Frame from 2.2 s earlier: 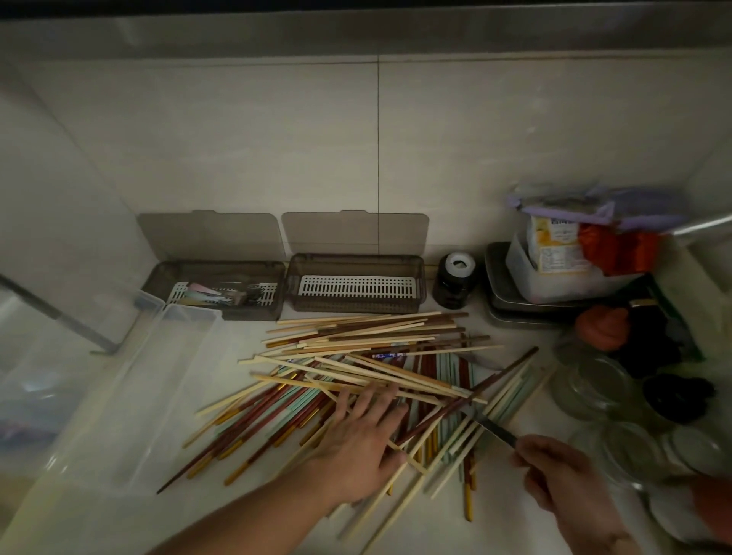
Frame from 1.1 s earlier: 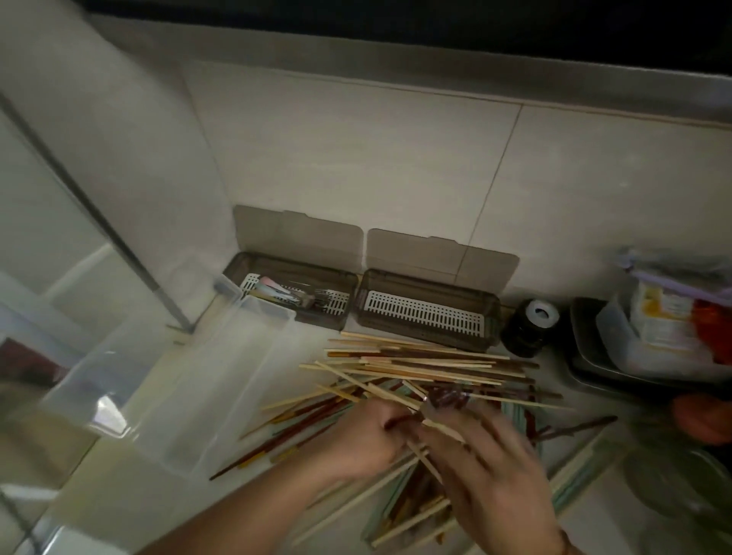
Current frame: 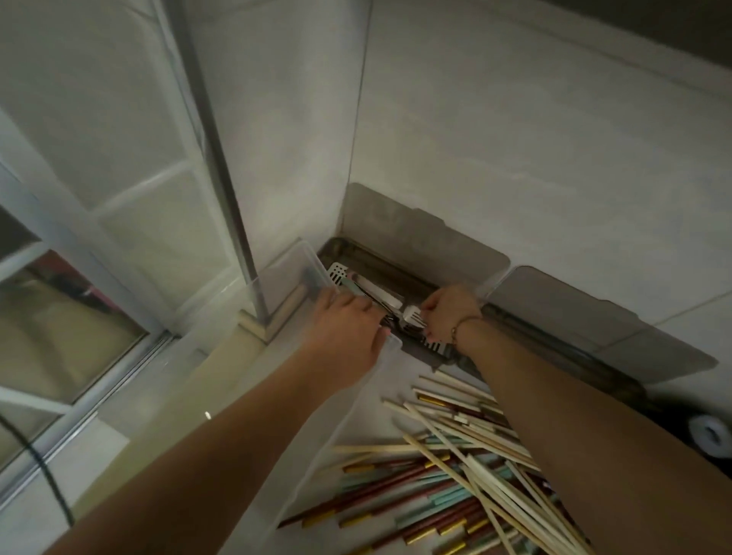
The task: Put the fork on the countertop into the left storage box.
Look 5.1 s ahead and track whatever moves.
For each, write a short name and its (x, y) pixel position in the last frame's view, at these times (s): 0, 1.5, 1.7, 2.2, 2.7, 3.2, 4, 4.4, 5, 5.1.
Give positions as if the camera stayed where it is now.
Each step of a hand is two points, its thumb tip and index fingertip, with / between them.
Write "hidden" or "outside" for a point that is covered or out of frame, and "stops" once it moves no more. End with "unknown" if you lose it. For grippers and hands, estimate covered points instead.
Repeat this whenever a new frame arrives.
metal table knife: hidden hidden outside outside outside (531, 465) (379, 304) (380, 309) hidden hidden
left hand: (387, 325)/(383, 307) outside/(534, 538) outside/(533, 538) outside/(539, 541) (674, 551)/(637, 539) (477, 405)/(484, 407) (422, 472)/(429, 461) (446, 506)/(444, 501) outside outside
right hand: (421, 323)/(420, 313) outside outside outside outside (560, 496)/(551, 508) (400, 324)/(395, 323) (424, 319)/(424, 314) outside outside

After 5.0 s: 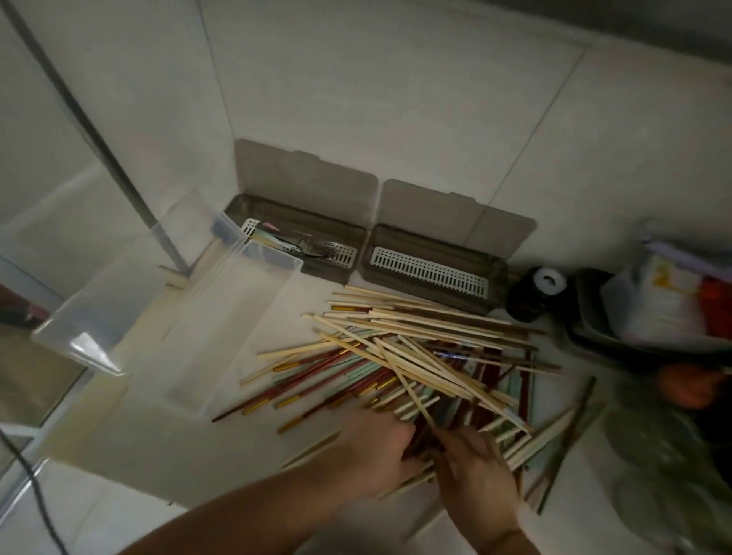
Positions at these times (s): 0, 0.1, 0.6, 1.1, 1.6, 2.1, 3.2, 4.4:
metal table knife: hidden hidden (435, 451) (438, 448) (440, 445) (430, 451) (355, 290) (291, 241)
left hand: (427, 456)/(405, 444) (435, 456)/(412, 443) (435, 440)/(423, 436) (441, 437)/(431, 434) (442, 444)/(422, 435) (433, 456)/(414, 454) (334, 316)/(335, 306) (262, 212)/(268, 194)
right hand: (437, 458)/(434, 434) (440, 461)/(438, 433) (453, 468)/(458, 426) (459, 446)/(465, 431) (456, 447)/(467, 415) (459, 444)/(470, 412) (345, 301)/(344, 306) (326, 244)/(303, 240)

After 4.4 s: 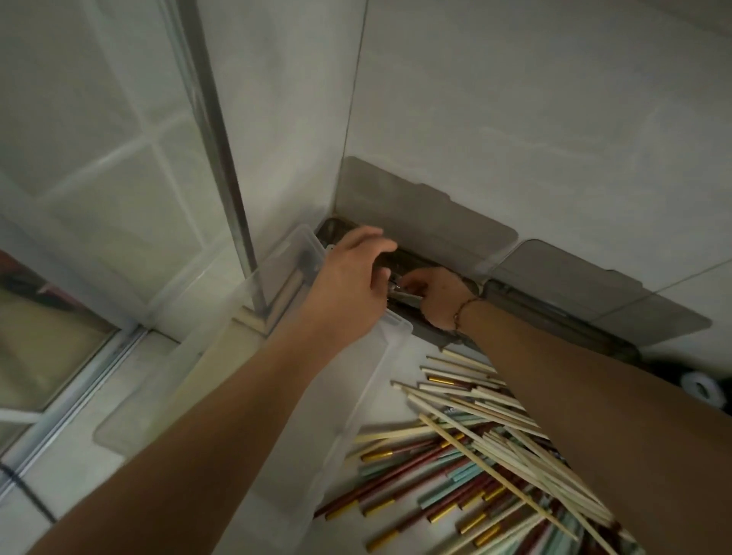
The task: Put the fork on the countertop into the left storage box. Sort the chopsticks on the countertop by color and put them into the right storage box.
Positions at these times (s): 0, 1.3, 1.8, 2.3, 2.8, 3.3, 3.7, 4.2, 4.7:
gray lidded storage box: (563, 326) (563, 326) (563, 326) (563, 326) (563, 326) (563, 326) (563, 326) (558, 347) (543, 359)
pile of mixed-color chopsticks: hidden (545, 508) (543, 506) (536, 521) (546, 533) (552, 539) (554, 532) stops
red chopstick with gold end: hidden hidden hidden (514, 417) (514, 417) (514, 417) (503, 408) (526, 437) (540, 459)
left hand: (382, 267)/(389, 242) outside/(553, 459) outside/(540, 477) (528, 535)/(514, 459) (515, 536)/(505, 477) (521, 543)/(525, 512) (498, 543)/(513, 518) (510, 365)/(529, 338) (471, 362)/(515, 351)
right hand: (428, 299)/(398, 286) outside (530, 428)/(528, 385) (531, 489)/(531, 446) (630, 498)/(598, 468) (579, 487)/(569, 466) (552, 428)/(535, 412) (553, 441)/(538, 430) (625, 487)/(614, 471)

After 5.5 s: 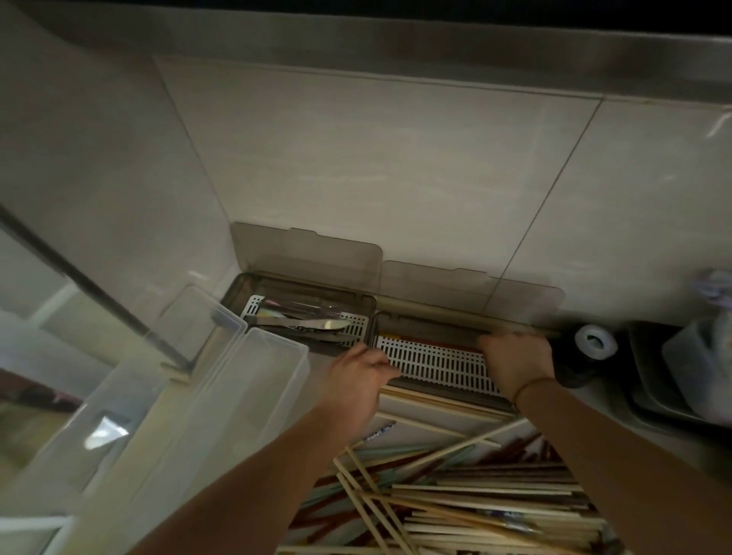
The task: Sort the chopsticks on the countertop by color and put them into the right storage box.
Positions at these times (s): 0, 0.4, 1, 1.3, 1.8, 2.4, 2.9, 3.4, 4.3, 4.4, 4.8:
pile of mixed-color chopsticks: (463, 501) (463, 501) (474, 525) (453, 526) (472, 515) stops
red chopstick with gold end: hidden hidden hidden (388, 472) (376, 472) (458, 396) (445, 355) stops
red chopstick with gold end: hidden hidden (274, 536) (274, 536) (274, 536) (274, 536) (274, 536) (303, 513) (494, 456) (512, 442) (443, 328)
left hand: (375, 374)/(408, 355) (386, 403)/(398, 390) (449, 545)/(458, 522) (390, 495)/(394, 491) (360, 495)/(365, 486) (375, 499)/(376, 489) (381, 506)/(377, 489) (393, 493)/(393, 483) (439, 473)/(438, 464) (454, 464)/(451, 455) (422, 421)/(405, 369)
right hand: (495, 353)/(486, 349) (511, 377)/(509, 381) (525, 488)/(504, 464) (437, 480)/(434, 475) (422, 457)/(414, 443) (529, 405)/(524, 398) (484, 351)/(488, 358) (417, 419)/(414, 418) (501, 453)/(491, 443) (469, 463)/(456, 452) (477, 341)/(467, 336)

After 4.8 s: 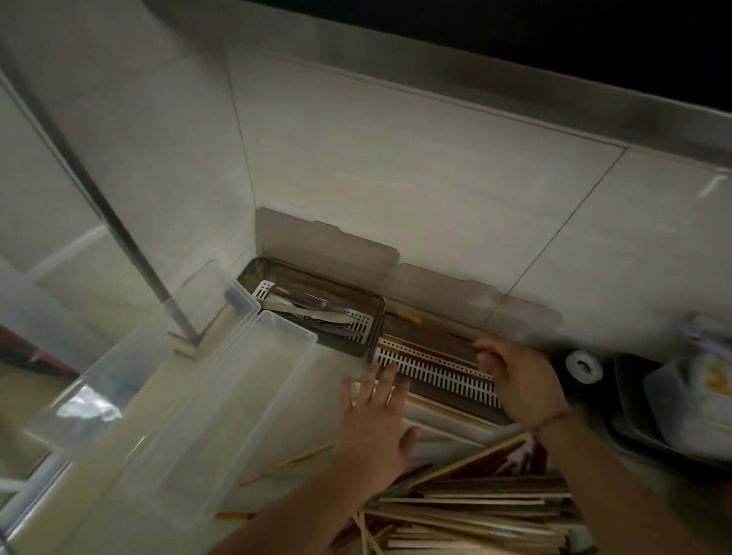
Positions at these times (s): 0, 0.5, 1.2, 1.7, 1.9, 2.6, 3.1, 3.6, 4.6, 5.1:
red chopstick with gold end: (452, 333) (433, 367) (436, 355) hidden hidden hidden hidden hidden hidden hidden
red chopstick with gold end: hidden hidden hidden (361, 501) (364, 501) (494, 403) (447, 362) (445, 363) stops
left hand: (420, 418)/(408, 368) (412, 423)/(401, 379) (366, 431)/(380, 414) (329, 536)/(327, 517) (329, 541)/(324, 522) (369, 460)/(369, 440) (396, 412)/(390, 364) (399, 412)/(391, 360) (343, 464)/(350, 454) (320, 524)/(321, 521)
right hand: (480, 350)/(470, 344) (437, 373)/(441, 371) (449, 351)/(456, 360) (423, 498)/(404, 477) (424, 510)/(407, 489) (565, 436)/(556, 434) (511, 386)/(498, 385) (480, 374)/(485, 373) (435, 468)/(429, 459) (388, 537)/(387, 528)

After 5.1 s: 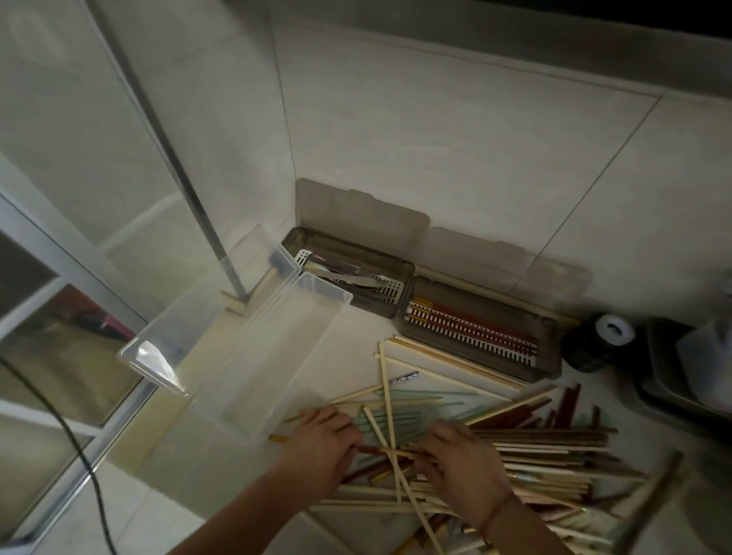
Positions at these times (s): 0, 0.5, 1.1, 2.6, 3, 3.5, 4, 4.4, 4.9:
red chopstick with gold end: (357, 447) (354, 449) (317, 455) (466, 321) (467, 318) hidden hidden hidden hidden
red chopstick with gold end: (368, 469) (368, 469) (368, 469) (368, 469) (368, 469) (374, 471) (348, 463) (324, 442) (426, 413)
left hand: (355, 454)/(356, 452) (351, 458)/(352, 457) (309, 491)/(313, 475) (414, 341)/(415, 313) (400, 358)/(405, 324) (367, 478)/(358, 462) (331, 482)/(325, 478) (282, 461)/(275, 466) (397, 412)/(400, 413)
right hand: (416, 467)/(416, 462) (469, 461)/(465, 461) (404, 467)/(402, 439) (462, 331)/(474, 331) (471, 310)/(485, 320) (406, 488)/(407, 482) (416, 476)/(410, 470) (409, 454)/(406, 460) (500, 399)/(507, 404)

